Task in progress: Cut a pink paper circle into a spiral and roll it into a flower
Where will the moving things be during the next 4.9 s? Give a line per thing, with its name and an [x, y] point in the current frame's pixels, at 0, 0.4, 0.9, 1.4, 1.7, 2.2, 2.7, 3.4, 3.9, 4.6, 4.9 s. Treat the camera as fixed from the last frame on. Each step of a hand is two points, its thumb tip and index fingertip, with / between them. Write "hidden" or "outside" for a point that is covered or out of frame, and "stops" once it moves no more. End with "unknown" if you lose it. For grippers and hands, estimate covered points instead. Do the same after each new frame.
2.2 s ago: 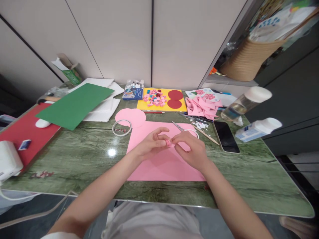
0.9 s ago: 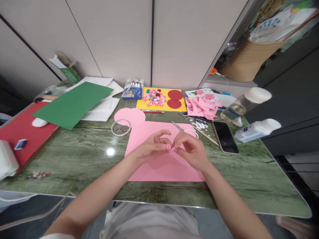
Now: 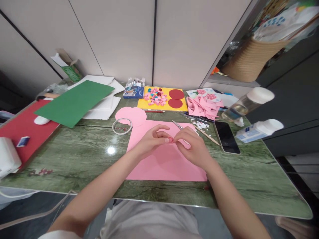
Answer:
small rolled pink paper flower: [171, 140] [169, 137] [168, 134] [172, 138] [174, 141] [173, 140] [170, 137] [170, 147] [170, 154] [173, 141] [173, 139]
left hand: [170, 141]/[169, 130] [171, 138]/[166, 128] [168, 135]/[164, 127] [172, 140]/[167, 130] [172, 144]/[173, 134] [168, 143]/[172, 137] [167, 140]/[169, 133] [170, 149]/[171, 138] [171, 156]/[174, 144] [172, 143]/[169, 133] [172, 143]/[168, 130]
right hand: [180, 142]/[174, 144] [176, 139]/[172, 139] [173, 136]/[171, 131] [173, 138]/[174, 127] [176, 141]/[174, 129] [178, 140]/[175, 128] [175, 140]/[173, 137] [175, 145]/[170, 144] [174, 155]/[168, 156] [176, 143]/[172, 141] [178, 141]/[175, 138]

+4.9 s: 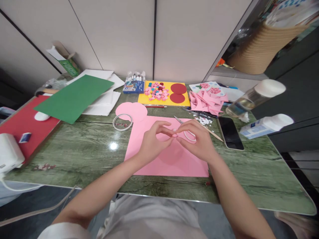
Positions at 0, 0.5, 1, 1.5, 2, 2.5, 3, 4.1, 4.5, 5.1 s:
small rolled pink paper flower: [174, 135] [176, 134] [175, 133] [175, 133] [175, 134] [174, 135] [174, 135] [175, 142] stops
left hand: [173, 139]/[169, 126] [171, 139]/[174, 131] [175, 138]/[167, 125] [174, 137]/[168, 127] [175, 138]/[170, 128] [176, 140]/[171, 129] [175, 139]/[170, 127] [177, 144]/[173, 132] [177, 145]/[174, 134] [177, 145]/[173, 138]

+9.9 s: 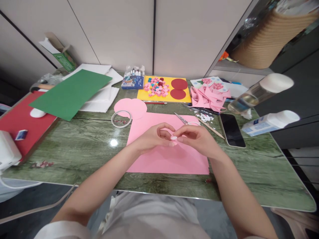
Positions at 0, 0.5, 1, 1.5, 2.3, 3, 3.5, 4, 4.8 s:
small rolled pink paper flower: [173, 141] [174, 142] [175, 143] [174, 143] [175, 148] [175, 146] [174, 138] [173, 135] [173, 134]
left hand: [175, 145]/[173, 133] [176, 144]/[174, 134] [177, 146]/[174, 135] [176, 146]/[174, 134] [177, 153]/[176, 140] [176, 152]/[177, 138] [177, 143]/[174, 132] [175, 140]/[171, 127] [174, 137]/[172, 127]
right hand: [177, 139]/[174, 138] [177, 139]/[174, 140] [176, 140]/[175, 141] [177, 139]/[174, 140] [177, 143]/[176, 148] [209, 112]/[208, 113] [209, 115]/[207, 110] [178, 140]/[180, 146] [178, 140]/[178, 143]

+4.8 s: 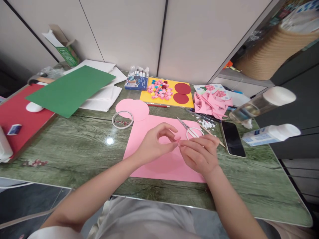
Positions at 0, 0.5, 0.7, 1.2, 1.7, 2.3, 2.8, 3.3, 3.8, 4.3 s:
small rolled pink paper flower: [178, 141] [177, 141] [176, 141] [177, 141] [177, 142] [176, 142] [176, 141] [176, 142] [177, 140] [175, 134]
left hand: [178, 144]/[177, 133] [179, 146]/[177, 134] [179, 145]/[177, 133] [175, 141]/[175, 130] [173, 143]/[176, 131] [170, 143]/[178, 132] [171, 146]/[180, 135] [171, 145]/[181, 136] [173, 142]/[178, 131] [176, 137]/[171, 129]
right hand: [182, 147]/[183, 151] [181, 150]/[181, 154] [181, 150]/[181, 157] [186, 152]/[182, 156] [185, 154]/[181, 158] [181, 146]/[179, 151] [180, 142]/[182, 139] [178, 144]/[181, 131] [178, 141]/[184, 126] [177, 138]/[183, 127]

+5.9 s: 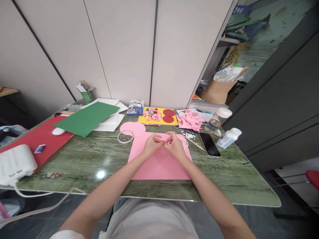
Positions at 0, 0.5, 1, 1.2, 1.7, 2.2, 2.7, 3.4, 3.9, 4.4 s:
small rolled pink paper flower: [164, 142] [160, 142] [164, 137] [165, 133] [164, 138] [162, 137] [164, 137] [162, 136] [161, 138] [159, 136]
left hand: [165, 143]/[161, 138] [163, 141]/[158, 138] [167, 135]/[162, 133] [168, 134]/[163, 132] [165, 138]/[162, 134] [165, 138]/[161, 134] [165, 138]/[162, 133] [164, 138]/[161, 132] [163, 136]/[160, 134] [161, 135]/[156, 132]

